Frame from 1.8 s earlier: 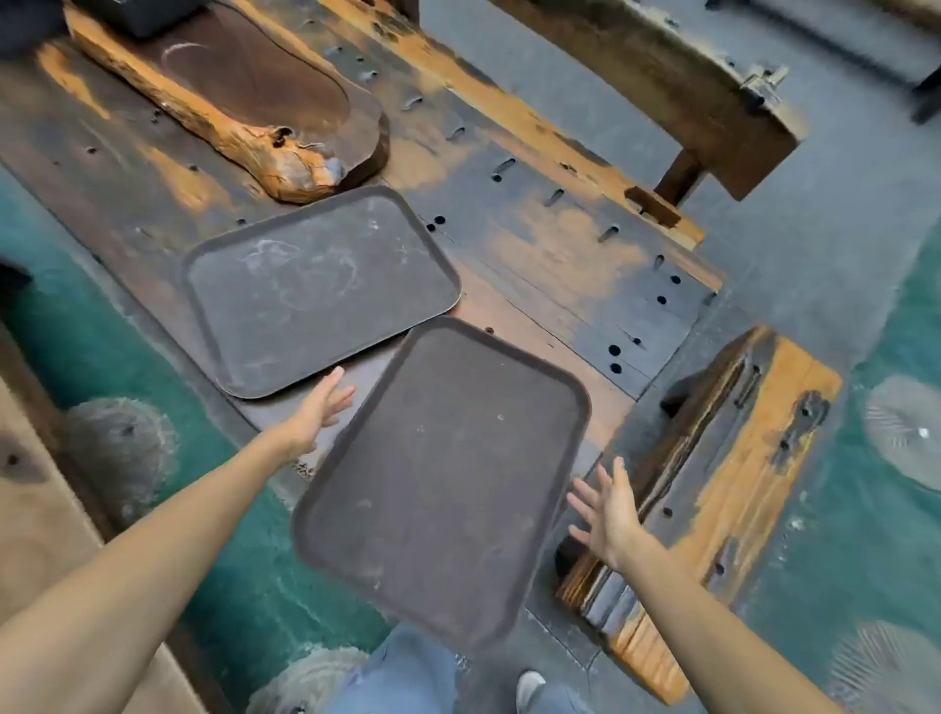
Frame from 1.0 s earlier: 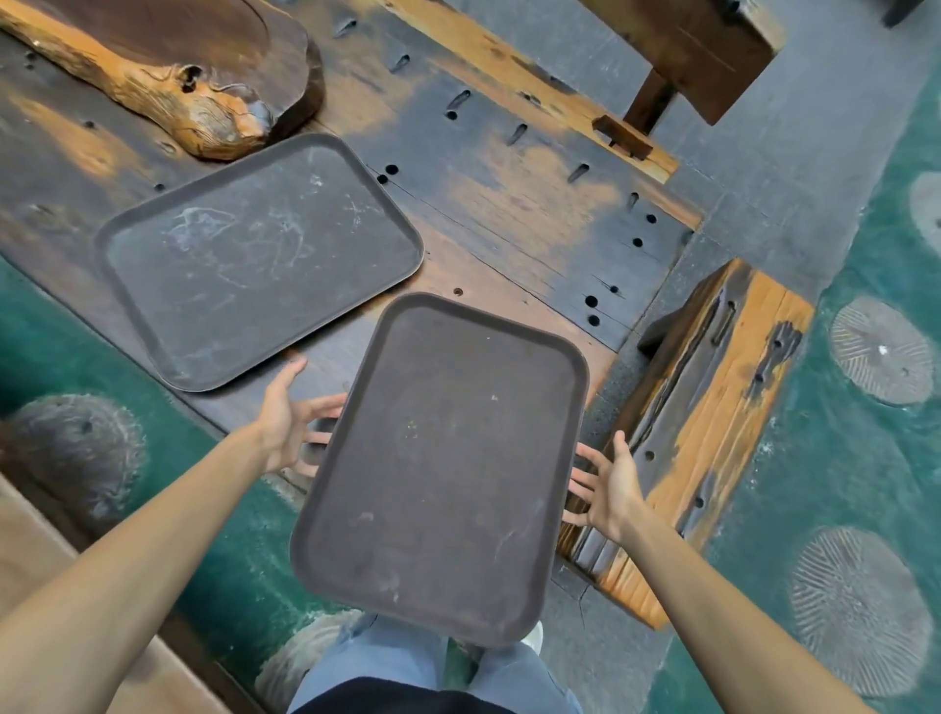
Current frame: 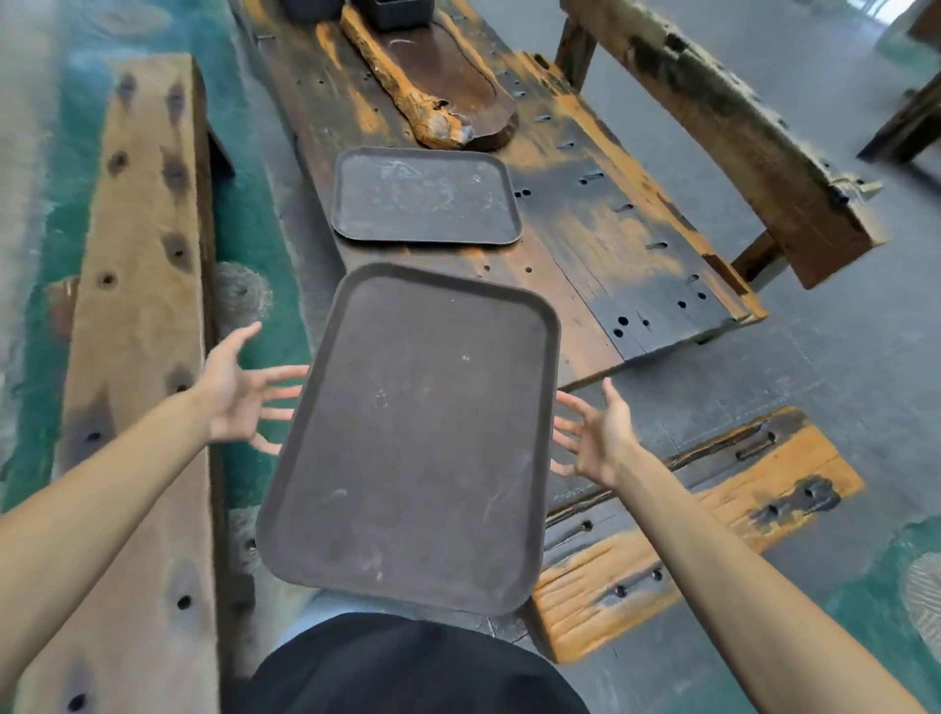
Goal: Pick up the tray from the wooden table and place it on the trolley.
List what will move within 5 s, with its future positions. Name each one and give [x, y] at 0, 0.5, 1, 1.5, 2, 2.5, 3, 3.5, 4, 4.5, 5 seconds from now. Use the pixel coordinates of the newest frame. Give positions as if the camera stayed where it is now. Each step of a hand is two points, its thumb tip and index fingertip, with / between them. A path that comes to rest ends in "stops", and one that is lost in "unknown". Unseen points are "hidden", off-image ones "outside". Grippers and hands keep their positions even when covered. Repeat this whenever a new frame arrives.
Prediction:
dark brown serving tray: [419, 431] [237, 611] outside outside outside outside outside outside outside outside outside
left hand: [265, 326]/[315, 375] outside/[62, 599] outside unknown
right hand: [607, 379]/[549, 396] [452, 431]/[401, 468] [35, 672]/outside outside outside outside outside outside outside outside outside

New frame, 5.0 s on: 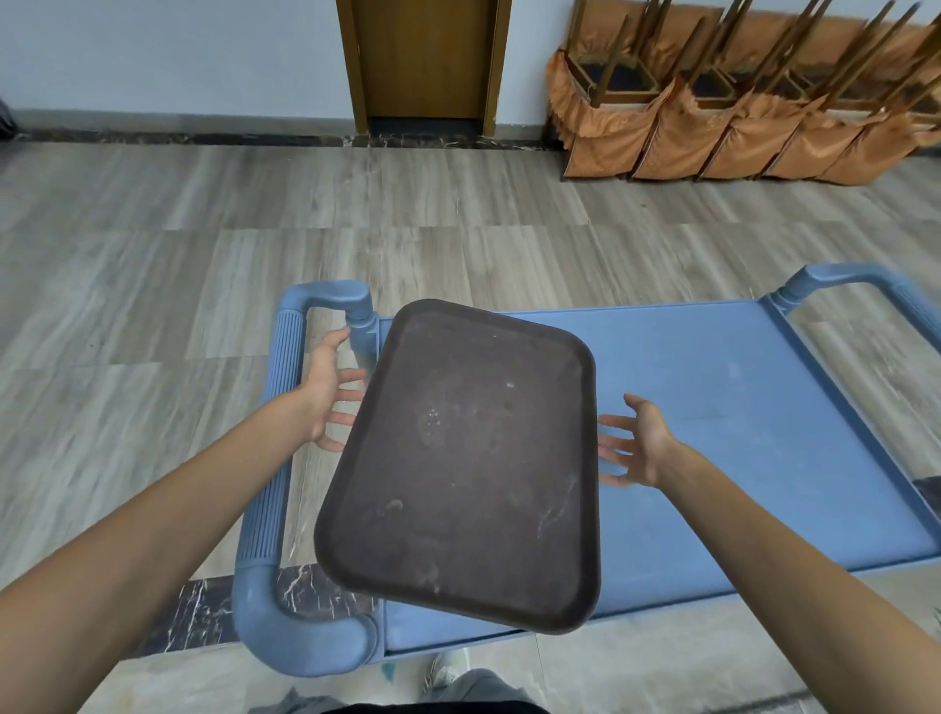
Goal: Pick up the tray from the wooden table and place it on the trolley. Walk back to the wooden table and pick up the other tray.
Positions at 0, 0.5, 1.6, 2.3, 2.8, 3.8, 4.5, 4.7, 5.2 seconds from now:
dark brown serving tray: [469, 455] [452, 471] hidden hidden hidden hidden hidden hidden hidden
left hand: [351, 332]/[376, 381] [370, 333]/[354, 273] outside outside unknown
right hand: [624, 400]/[594, 423] [514, 321]/[533, 297] outside outside outside unknown

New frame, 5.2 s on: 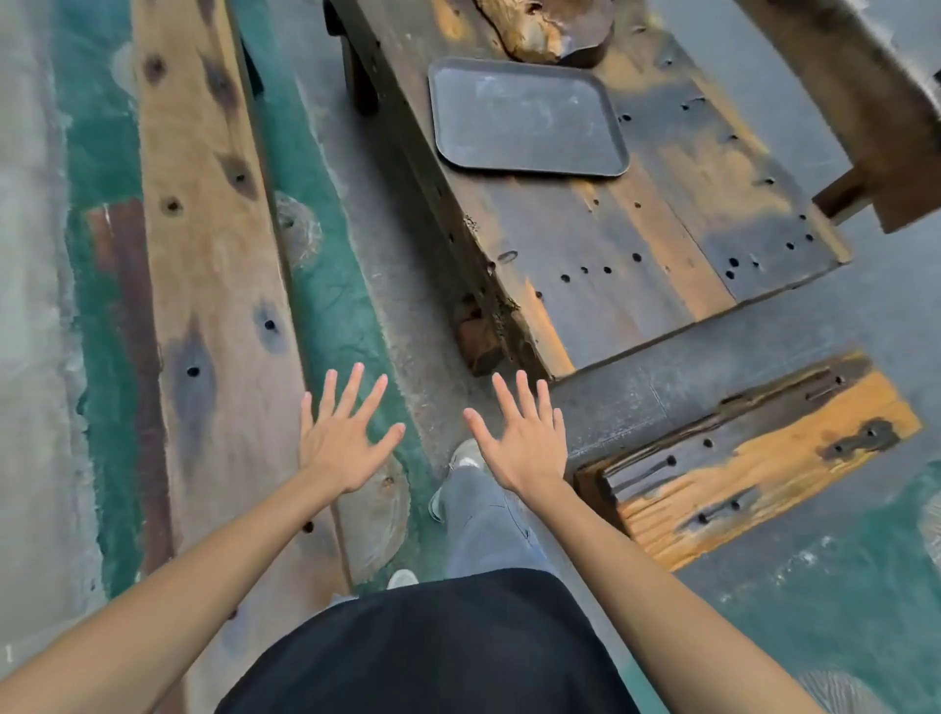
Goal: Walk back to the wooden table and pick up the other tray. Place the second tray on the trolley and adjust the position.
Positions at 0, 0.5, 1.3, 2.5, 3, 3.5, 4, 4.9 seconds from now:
gray tray with white scuff marks: [526, 118] [526, 118] [517, 150] [538, 165] [550, 238] [556, 366] [568, 540] outside
left hand: [400, 423]/[380, 374] [456, 202]/[442, 172] outside/[500, 30] [568, 13]/[551, 64] [617, 97]/[588, 137] [677, 248]/[634, 280] [762, 485]/[699, 495] outside
right hand: [473, 411]/[500, 375] [515, 210]/[532, 205] [589, 150]/[585, 166] [623, 191]/[607, 186] [608, 304]/[598, 291] [554, 498]/[562, 470] outside outside

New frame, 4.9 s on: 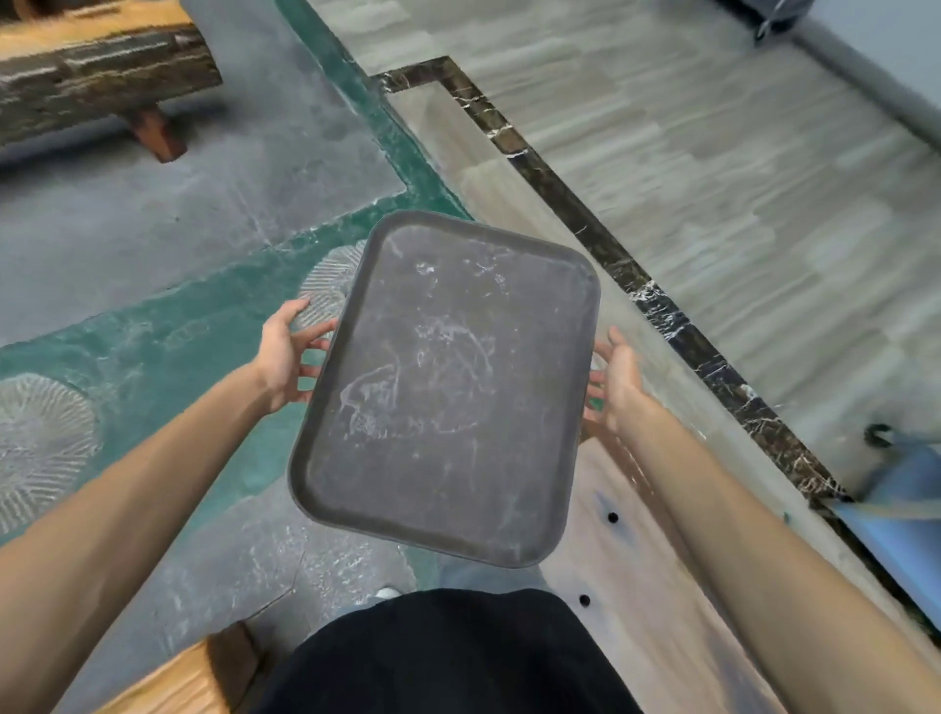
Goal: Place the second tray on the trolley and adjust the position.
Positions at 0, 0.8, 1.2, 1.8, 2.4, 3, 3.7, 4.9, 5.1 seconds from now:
gray tray with white scuff marks: [450, 383] [677, 257] [779, 276] outside outside outside outside outside outside
left hand: [307, 299]/[347, 324] [654, 134]/[644, 178] [806, 138]/[783, 190] outside outside outside outside outside outside
right hand: [610, 332]/[578, 339] [834, 279]/[804, 267] outside/[904, 329] outside outside outside outside outside outside

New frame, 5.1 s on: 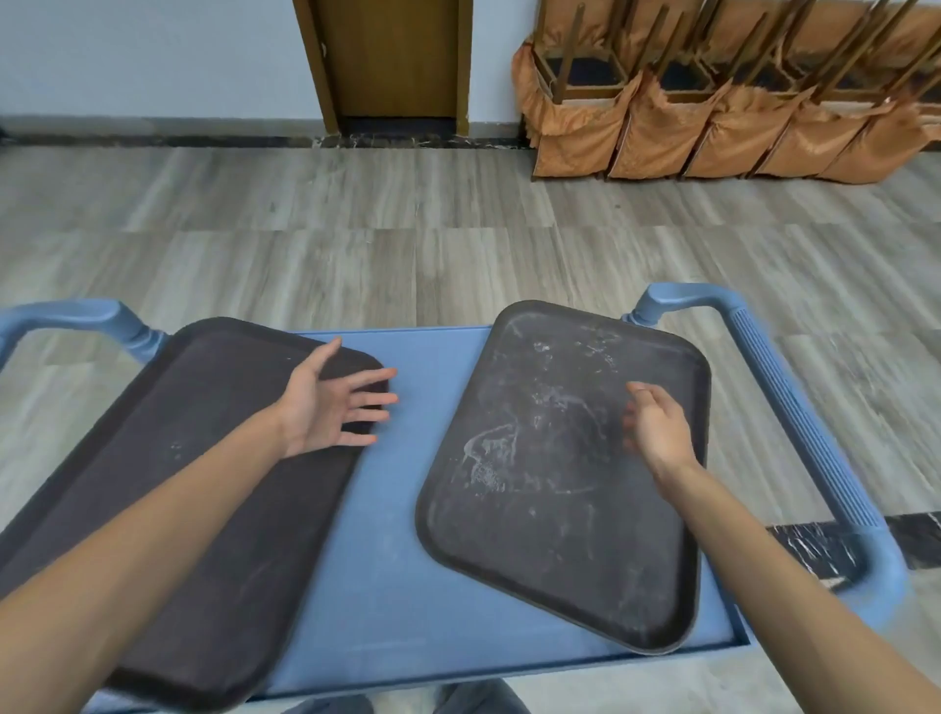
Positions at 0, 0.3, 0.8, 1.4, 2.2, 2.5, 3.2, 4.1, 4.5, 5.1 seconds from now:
dark brown serving tray: [188, 501] [188, 501] [188, 501] [211, 509] [257, 495] [253, 494] [253, 497] [235, 497] stops
left hand: [341, 340]/[395, 378] [174, 338]/[259, 370] outside/[76, 390] outside/[100, 412] [144, 511]/[154, 477] outside/[199, 641] outside/[190, 694] [319, 547]/[344, 492] [434, 418]/[455, 409] [420, 360]/[461, 382]
right hand: [634, 389]/[621, 391] [491, 388]/[469, 400] [374, 431]/[363, 449] [396, 420]/[368, 445] [341, 463]/[364, 449] [194, 692]/[215, 617] [243, 712]/[202, 685] [440, 544]/[455, 497] [663, 498]/[695, 473] [753, 452]/[719, 444]

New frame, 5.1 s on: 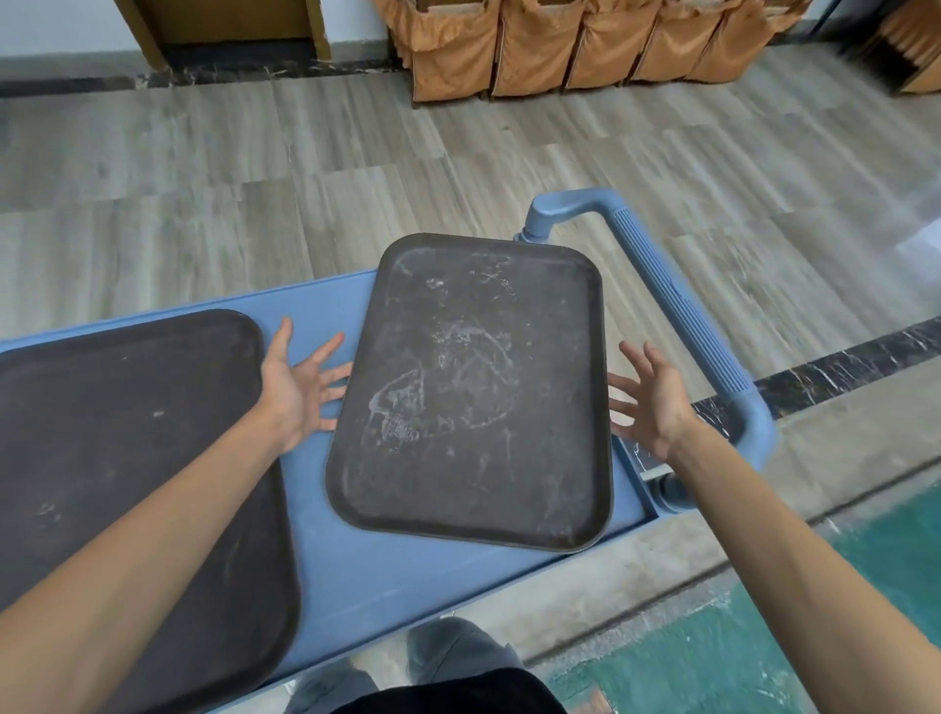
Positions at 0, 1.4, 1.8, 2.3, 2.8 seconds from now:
gray tray with white scuff marks: [476, 386] [444, 402] [441, 408] [443, 417] [442, 425]
left hand: [290, 317]/[349, 335] [383, 529]/[374, 477] [420, 613]/[413, 555] [419, 626]/[430, 586] [407, 642]/[439, 591]
right hand: [644, 347]/[616, 346] [502, 461]/[510, 421] [444, 620]/[435, 569] [469, 608]/[454, 582] [493, 610]/[465, 593]

